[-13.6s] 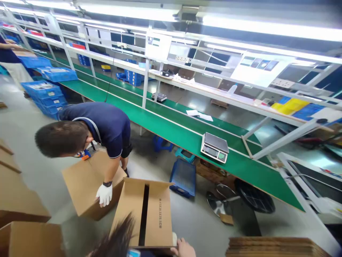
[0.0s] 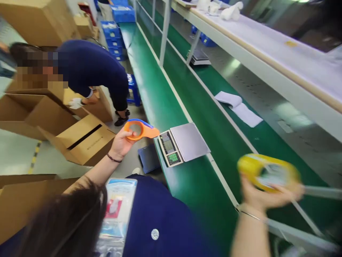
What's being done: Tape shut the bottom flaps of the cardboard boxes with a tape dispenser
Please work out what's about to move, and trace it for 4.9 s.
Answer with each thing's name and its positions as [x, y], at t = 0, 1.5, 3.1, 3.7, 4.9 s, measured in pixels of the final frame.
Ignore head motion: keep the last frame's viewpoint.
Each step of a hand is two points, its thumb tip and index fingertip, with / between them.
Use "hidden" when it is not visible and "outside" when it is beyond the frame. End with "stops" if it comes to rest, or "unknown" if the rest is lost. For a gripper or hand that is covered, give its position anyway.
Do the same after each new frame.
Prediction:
orange and blue tape dispenser: [141, 130] [190, 180] [192, 166] [188, 162] hidden
yellow tape roll: [269, 173] [196, 149] [181, 150] [182, 146] [177, 160]
left hand: [134, 133]/[133, 128] [173, 156]/[182, 153] [175, 152]/[181, 152] [172, 147]/[180, 148] [174, 159]/[166, 155]
right hand: [214, 151]/[209, 155] [194, 185]/[192, 180] [173, 163]/[196, 167] [172, 166]/[197, 165] unknown

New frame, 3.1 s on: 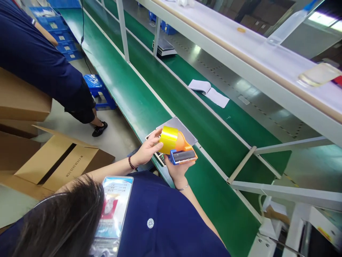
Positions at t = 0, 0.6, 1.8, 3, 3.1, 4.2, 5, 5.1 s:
orange and blue tape dispenser: [182, 152] [177, 149] hidden [162, 159] [163, 159] [164, 151] [164, 148] [163, 146]
yellow tape roll: [169, 140] [168, 136] [167, 150] [164, 148] [163, 148] [162, 141] [162, 137] [165, 136]
left hand: [163, 144]/[169, 142] [160, 139]/[168, 138] [164, 150]/[156, 149] [160, 148]/[160, 151] [159, 149]/[159, 152] [152, 150]/[153, 154] [145, 152]/[149, 155] [145, 152]/[149, 155]

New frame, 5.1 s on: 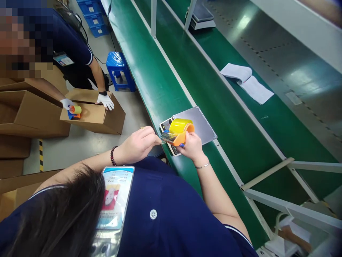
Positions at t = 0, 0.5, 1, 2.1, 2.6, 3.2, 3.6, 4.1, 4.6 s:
orange and blue tape dispenser: [177, 138] [179, 139] [171, 141] [192, 130] [204, 135] stops
yellow tape roll: [180, 128] [181, 129] hidden hidden [206, 134] stops
scrap of clear tape: hidden hidden hidden [158, 126] [172, 128] [168, 131] [167, 130] [167, 131] [181, 149]
left hand: [157, 142]/[160, 146] [159, 145]/[163, 149] [165, 121]/[164, 126] [160, 121]/[155, 122] [163, 121]/[167, 125] [166, 127]/[169, 126] [166, 126]/[169, 127] [169, 132]/[166, 129] [181, 151]/[178, 148]
right hand: [174, 144]/[179, 140] [171, 144]/[180, 139] [169, 145]/[170, 140] [187, 130]/[193, 127] [177, 128]/[175, 127] [169, 132]/[168, 131] [168, 128]/[175, 120] [168, 136]/[168, 133] [183, 150]/[182, 149]

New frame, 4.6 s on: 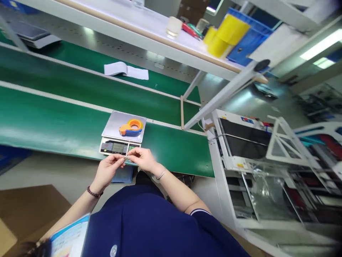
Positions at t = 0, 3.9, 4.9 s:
orange and blue tape dispenser: [131, 128] outside hidden
yellow tape roll: [135, 126] outside hidden
left hand: [126, 160]/[124, 159] outside outside
right hand: [127, 158]/[127, 157] outside outside

